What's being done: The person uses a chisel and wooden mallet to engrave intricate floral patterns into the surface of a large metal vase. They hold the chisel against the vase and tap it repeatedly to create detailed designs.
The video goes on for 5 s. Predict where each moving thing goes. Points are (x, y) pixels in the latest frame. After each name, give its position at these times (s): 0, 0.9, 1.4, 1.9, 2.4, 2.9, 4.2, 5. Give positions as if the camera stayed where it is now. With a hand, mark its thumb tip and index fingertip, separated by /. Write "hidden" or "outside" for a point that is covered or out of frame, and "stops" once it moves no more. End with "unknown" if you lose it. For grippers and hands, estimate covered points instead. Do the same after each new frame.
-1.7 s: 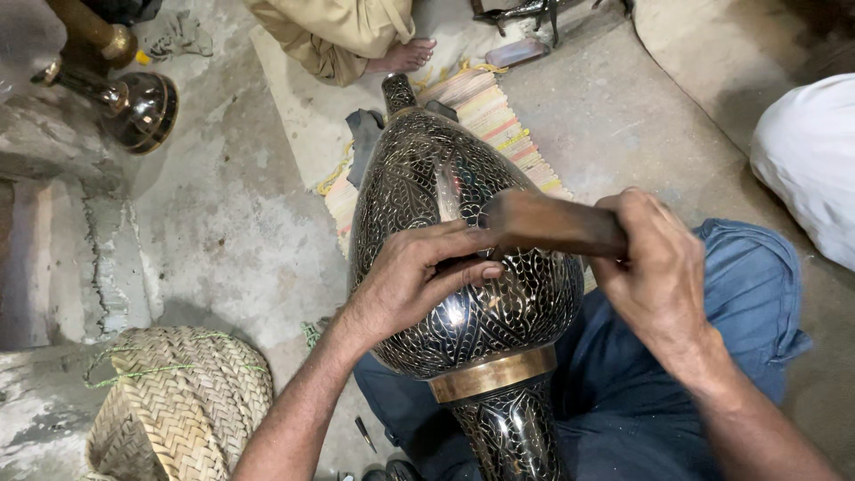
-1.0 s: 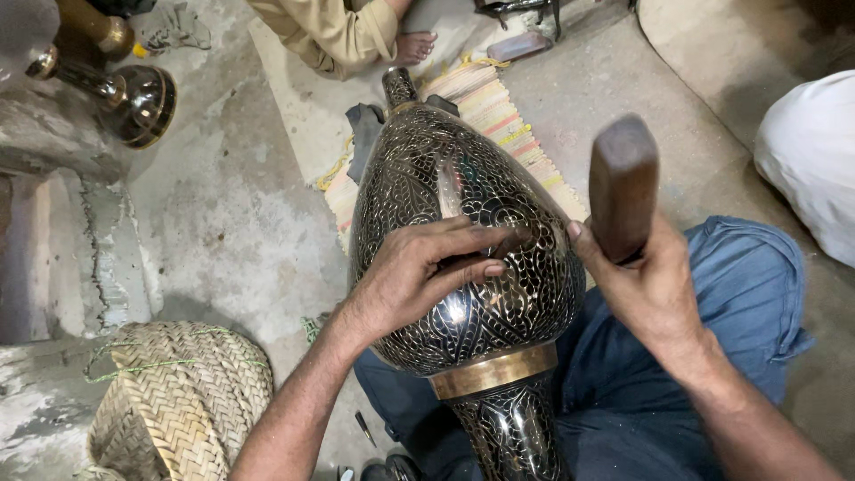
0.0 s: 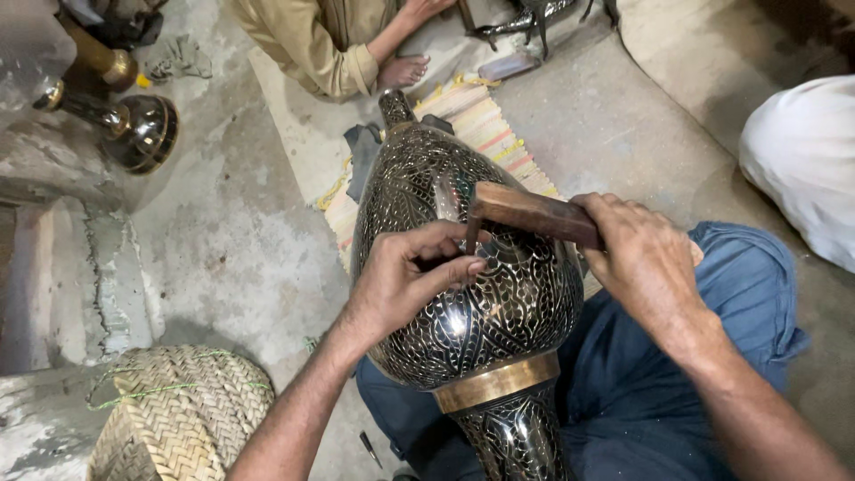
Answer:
wooden mallet stick: (561, 220) (676, 131) (558, 202) (716, 142) (546, 208) (626, 162) (601, 161) (577, 183)
right hand: (588, 242)/(582, 202) (596, 174)/(607, 176) (587, 211)/(596, 195) (624, 162)/(633, 161) (582, 227)/(595, 206) (590, 184)/(618, 176) (569, 226)/(584, 199) (561, 230)/(584, 208)

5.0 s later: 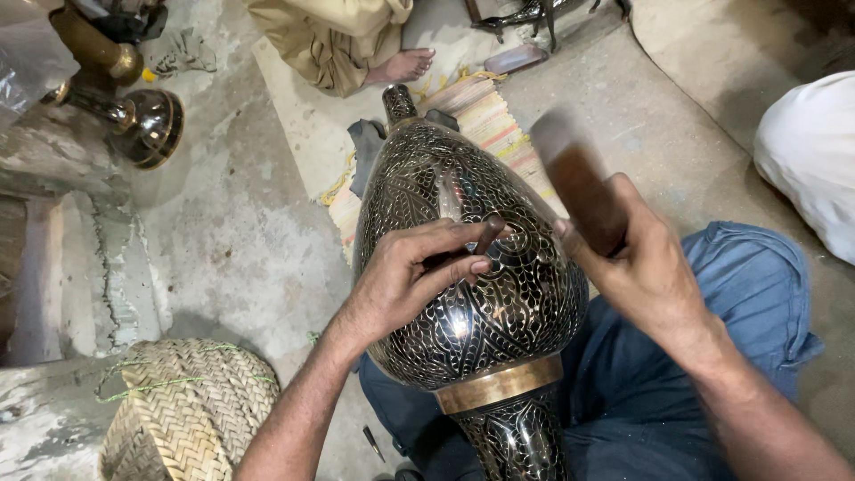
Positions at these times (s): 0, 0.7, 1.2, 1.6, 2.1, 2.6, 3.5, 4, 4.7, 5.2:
wooden mallet stick: (583, 187) (531, 221) (533, 211) (552, 153) (551, 81) (548, 90) (527, 142) (522, 176) (613, 202) (575, 199)
small metal chisel: (488, 238) (479, 249) (457, 223) (455, 225) (455, 219) (457, 218) (459, 217) (459, 222) (321, 366) (376, 329)
left hand: (480, 271)/(492, 230) (481, 273)/(489, 240) (462, 243)/(455, 213) (463, 242)/(462, 211) (464, 238)/(463, 208) (465, 239)/(463, 207) (468, 241)/(465, 204) (464, 244)/(463, 210) (322, 363)/(318, 350) (385, 327)/(373, 309)
right hand: (566, 235)/(589, 212) (588, 252)/(589, 218) (566, 230)/(555, 182) (568, 154)/(565, 135) (544, 158)/(552, 130) (551, 154)/(547, 112) (553, 198)/(552, 172) (557, 189)/(560, 164) (587, 217)/(593, 215) (564, 222)/(569, 206)

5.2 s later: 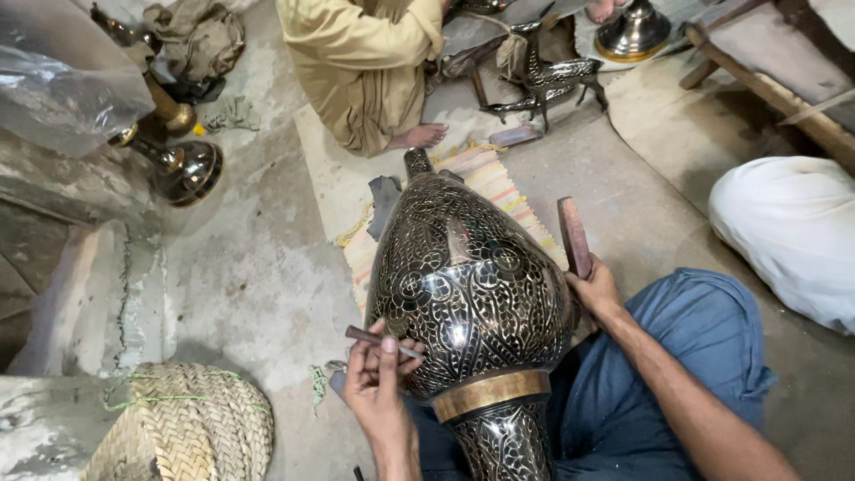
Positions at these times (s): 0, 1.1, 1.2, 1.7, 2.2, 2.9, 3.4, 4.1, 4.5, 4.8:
wooden mallet stick: (577, 251) (551, 223) (540, 217) (539, 222) (505, 173) (511, 158) (501, 155) (498, 157) (511, 168) (507, 165)
small metal chisel: (382, 342) (459, 238) (458, 244) (380, 277) (443, 250) (449, 248) stops
left hand: (391, 341)/(381, 323) (471, 255)/(461, 241) (474, 253)/(465, 240) (396, 276)/(388, 266) (468, 258)/(452, 252) (470, 254)/(448, 249) (468, 256)/(445, 236) (471, 255)/(453, 253) stops
right hand: (564, 271)/(571, 257) (551, 254)/(559, 229) (552, 245)/(554, 220) (551, 252)/(547, 227) (538, 180)/(512, 148) (535, 157)/(520, 128) (527, 166)/(521, 131) (529, 164)/(519, 130) (525, 157)/(518, 136) (521, 166)/(503, 135)

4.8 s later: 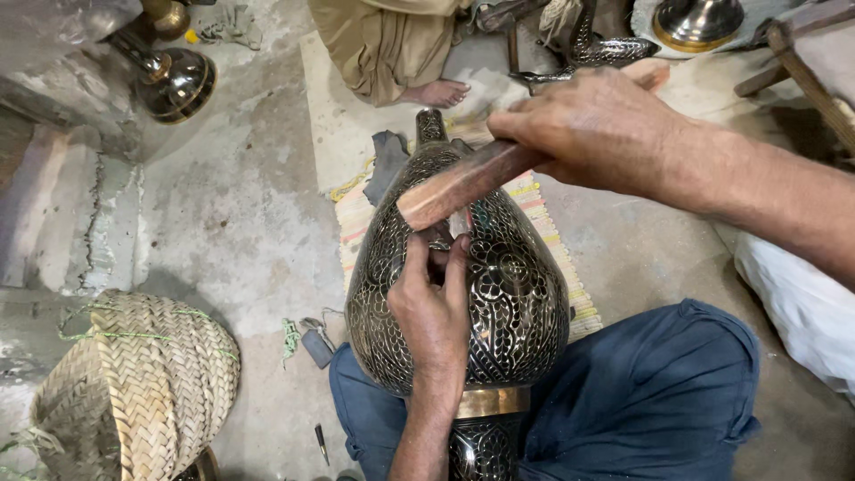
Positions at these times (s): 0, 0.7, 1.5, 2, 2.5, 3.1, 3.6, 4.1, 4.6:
wooden mallet stick: (508, 158) (504, 166) (500, 167) (497, 155) (501, 123) (507, 121) (496, 179) (506, 153) (515, 139)
small metal chisel: (442, 237) (443, 235) (448, 228) (451, 225) (454, 223) (455, 221) (459, 226) (462, 225) (464, 221)
left hand: (460, 242)/(443, 237) (461, 243)/(449, 245) (464, 243)/(450, 230) (467, 243)/(449, 223) (468, 244)/(449, 220) (469, 243)/(452, 215) (470, 246)/(456, 219) stops
right hand: (522, 160)/(508, 126) (520, 169)/(510, 138) (521, 172)/(513, 147) (520, 172)/(517, 143) (523, 185)/(521, 143) (517, 184)/(514, 149) (526, 192)/(519, 166) (511, 194)/(510, 159) (509, 197)/(521, 183)

